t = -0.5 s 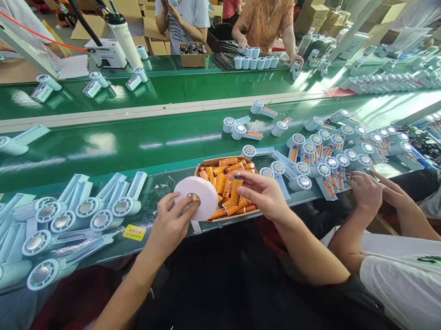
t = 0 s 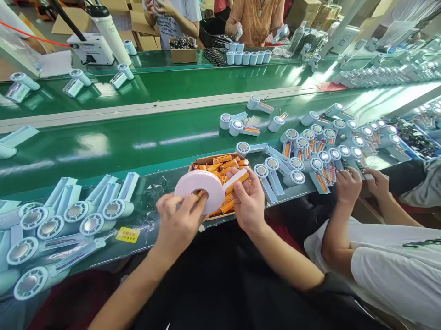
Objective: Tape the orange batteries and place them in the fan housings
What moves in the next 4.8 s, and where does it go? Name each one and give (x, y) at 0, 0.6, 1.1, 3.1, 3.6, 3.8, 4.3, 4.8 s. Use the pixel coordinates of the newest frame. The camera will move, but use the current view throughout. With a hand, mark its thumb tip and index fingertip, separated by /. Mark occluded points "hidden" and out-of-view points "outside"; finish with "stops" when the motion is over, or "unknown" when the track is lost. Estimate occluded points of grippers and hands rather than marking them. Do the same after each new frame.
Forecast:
white tape roll: (199, 192) (215, 176) (215, 176) (215, 176) (215, 176) (218, 175) (158, 177) (175, 188)
orange battery: (236, 182) (307, 128) (264, 90) hidden (234, 124) stops
light blue fan housing: (231, 120) (241, 110) (226, 111) (226, 126) stops
left hand: (202, 207)/(207, 194) (236, 126)/(236, 123) (215, 131)/(219, 124) unknown
right hand: (233, 181)/(236, 168) (298, 144)/(310, 139) (261, 112)/(274, 108) unknown

